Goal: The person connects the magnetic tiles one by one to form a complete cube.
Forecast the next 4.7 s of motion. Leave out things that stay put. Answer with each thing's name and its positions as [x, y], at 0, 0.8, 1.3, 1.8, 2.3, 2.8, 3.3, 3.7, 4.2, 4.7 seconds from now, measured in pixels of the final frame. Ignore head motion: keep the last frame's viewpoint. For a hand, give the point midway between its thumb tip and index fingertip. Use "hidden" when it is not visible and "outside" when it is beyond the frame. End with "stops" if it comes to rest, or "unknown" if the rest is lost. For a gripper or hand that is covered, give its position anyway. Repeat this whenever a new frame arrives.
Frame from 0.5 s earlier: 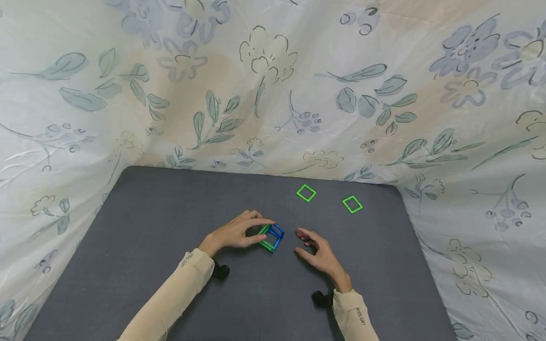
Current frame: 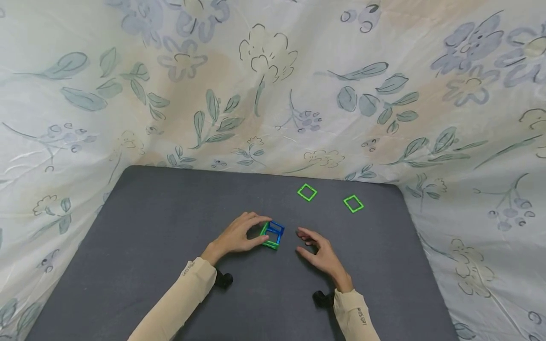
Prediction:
green square magnetic tile: [354, 204] [354, 204] [354, 204] [350, 205] [349, 212] [333, 213] [290, 232] [280, 233] stops
right hand: [299, 240] [300, 241] [342, 201] [349, 203] [350, 209] [333, 212] [292, 233] [283, 237] [284, 236] [280, 236]

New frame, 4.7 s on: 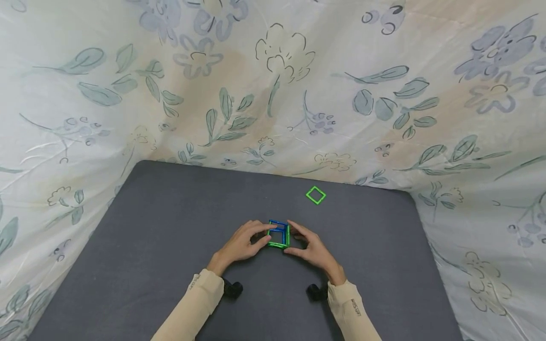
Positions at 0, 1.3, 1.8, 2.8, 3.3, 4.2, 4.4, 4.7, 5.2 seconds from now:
right hand: [287, 237] [284, 238] [283, 236] [283, 237] [282, 237] [316, 196] [316, 195] [316, 196] [318, 203]

